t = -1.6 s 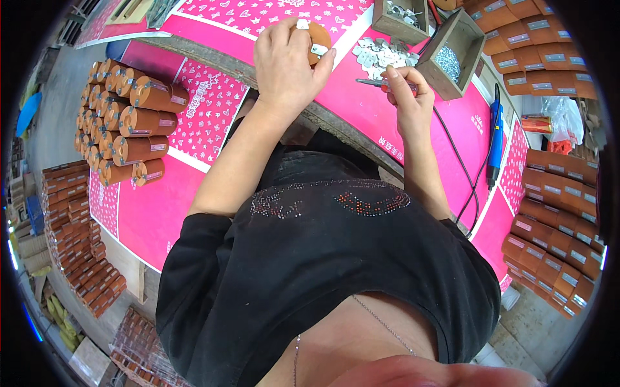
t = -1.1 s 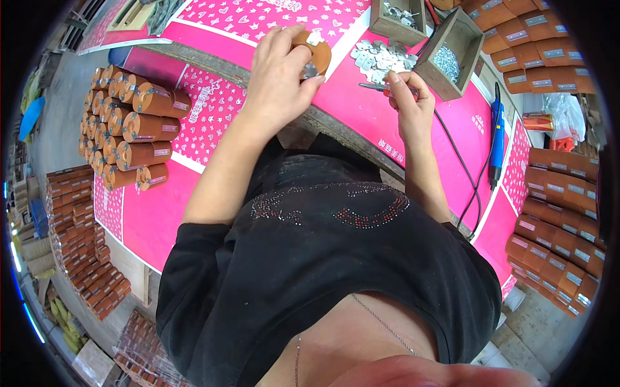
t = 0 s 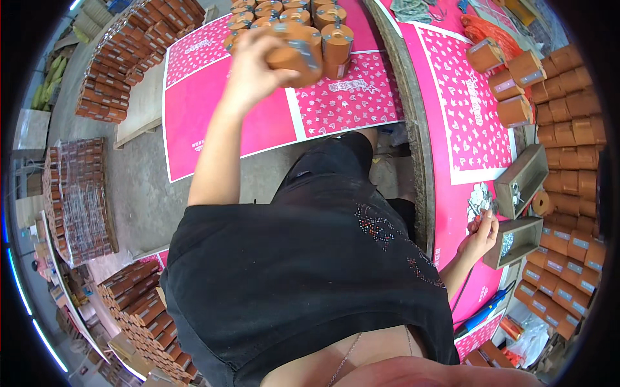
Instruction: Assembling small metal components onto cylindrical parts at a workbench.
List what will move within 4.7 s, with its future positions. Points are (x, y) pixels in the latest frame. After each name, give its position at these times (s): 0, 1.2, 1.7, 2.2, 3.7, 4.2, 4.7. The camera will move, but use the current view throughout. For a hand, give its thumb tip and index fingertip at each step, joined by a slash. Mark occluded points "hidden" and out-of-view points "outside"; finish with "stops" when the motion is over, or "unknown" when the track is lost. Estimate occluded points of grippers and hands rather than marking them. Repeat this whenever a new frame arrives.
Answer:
orange-brown cylinder with metal tabs: (294, 54) (264, 74) stops
orange-brown cylinder with metal tabs: (515, 111) (515, 111) (511, 109) (489, 148) (471, 159) (469, 160) (456, 154)
red-handled pliers: (481, 218) (463, 212) (459, 206) stops
left hand: (294, 74)/(284, 45) outside (513, 120)/(519, 103) (481, 153)/(492, 140) (469, 179)/(468, 156) (463, 172)/(470, 158) (447, 156)/(464, 148)
right hand: (490, 211)/(484, 214) (471, 207)/(465, 208) (465, 200)/(461, 203) stops

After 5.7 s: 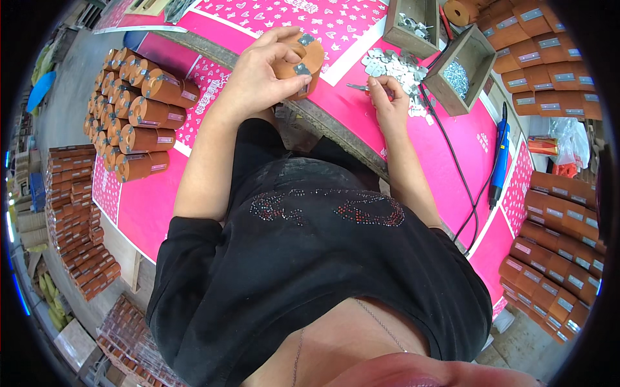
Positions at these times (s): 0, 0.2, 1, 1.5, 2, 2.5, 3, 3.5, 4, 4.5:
orange-brown cylinder with metal tabs: (299, 64) (301, 64) (305, 66) (301, 64) (307, 52) (315, 51) (310, 57) (305, 62) (282, 53) (91, 68)
red-handled pliers: (370, 89) (375, 85) (335, 40) (309, 43) hidden hidden hidden hidden (350, 19) (295, 55)
left hand: (303, 76)/(294, 60) (305, 78)/(296, 61) (310, 77)/(304, 61) (308, 76)/(299, 48) (316, 75)/(309, 41) (315, 78)/(312, 53) (317, 80)/(308, 56) (313, 83)/(306, 59) (273, 80)/(264, 53) (94, 63)/(83, 68)
right hand: (370, 79)/(368, 82) (375, 76)/(374, 79) (309, 43)/(316, 38) (300, 60)/(312, 52) (282, 51)/(316, 39) (307, 51)/(322, 41) (314, 56)/(321, 46) (307, 63)/(313, 51) (348, 17)/(355, 15) (292, 54)/(294, 53)

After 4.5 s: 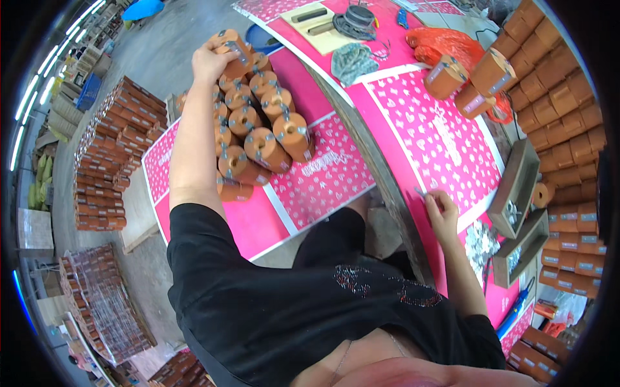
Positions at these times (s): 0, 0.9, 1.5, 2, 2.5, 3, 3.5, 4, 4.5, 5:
orange-brown cylinder with metal tabs: (232, 53) (250, 45) (256, 51) stops
orange-brown cylinder with metal tabs: (446, 77) (446, 77) (446, 77) (446, 77) (443, 102) (449, 207) stops
red-handled pliers: (428, 197) (425, 210) (422, 210) (419, 205) (430, 201) (494, 229) (474, 241) (476, 226) (473, 219) (467, 217)
left hand: (238, 51)/(221, 44) (249, 44)/(234, 39) (256, 49)/(239, 44) (399, 34)/(392, 14) (442, 118)/(442, 93) (440, 229)/(449, 209) (447, 231)/(450, 215) stops
right hand: (428, 196)/(428, 194) (423, 211)/(427, 204) (419, 210)/(424, 204) (416, 206)/(421, 201) (425, 201)/(426, 197) (504, 228)/(499, 227) (481, 237)/(479, 236) (470, 217)/(473, 215) (465, 220)/(475, 225) (462, 221)/(470, 219)

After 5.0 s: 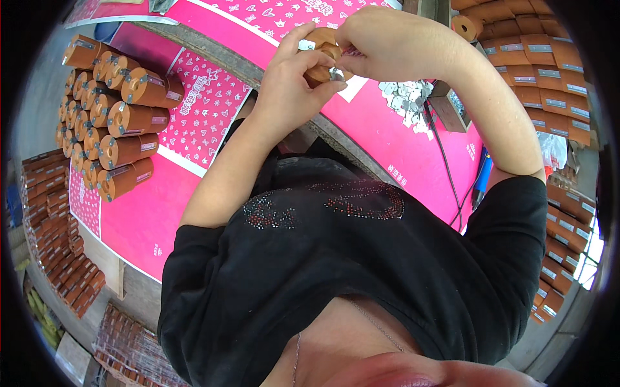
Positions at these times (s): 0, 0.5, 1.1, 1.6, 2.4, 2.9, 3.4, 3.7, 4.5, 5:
orange-brown cylinder with metal tabs: (324, 56) (324, 56) (320, 53) (327, 56) (331, 63) (330, 67) (324, 69) (323, 69) (323, 58) (327, 64)
red-handled pliers: (349, 52) (354, 64) (354, 60) (355, 57) (406, 58) (382, 42) (347, 63) (346, 66) (353, 66) (352, 70)
right hand: (343, 60)/(358, 54) (358, 70)/(368, 67) (369, 73)/(365, 73) (363, 63)/(359, 46) (406, 51)/(404, 48) outside/(389, 14) (388, 10)/(366, 45) (391, 12)/(370, 51) (360, 14)/(358, 20) (388, 10)/(374, 15)

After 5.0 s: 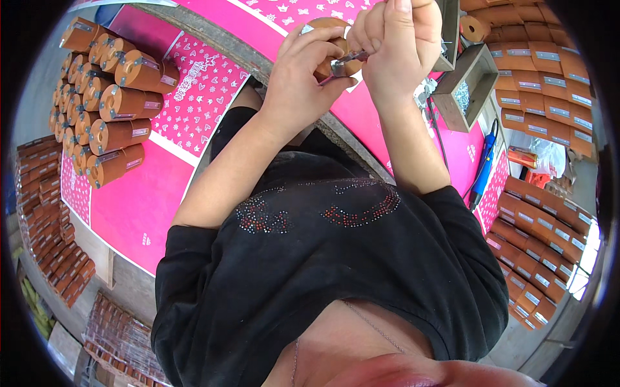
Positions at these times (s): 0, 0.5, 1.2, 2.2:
red-handled pliers: (359, 55) (362, 47) (368, 42) (365, 46)
left hand: (347, 80)/(340, 55) (355, 68)/(345, 59) (346, 77)/(335, 54) (346, 77)/(338, 53)
right hand: outside outside (352, 48)/(379, 46) (350, 54)/(374, 50)

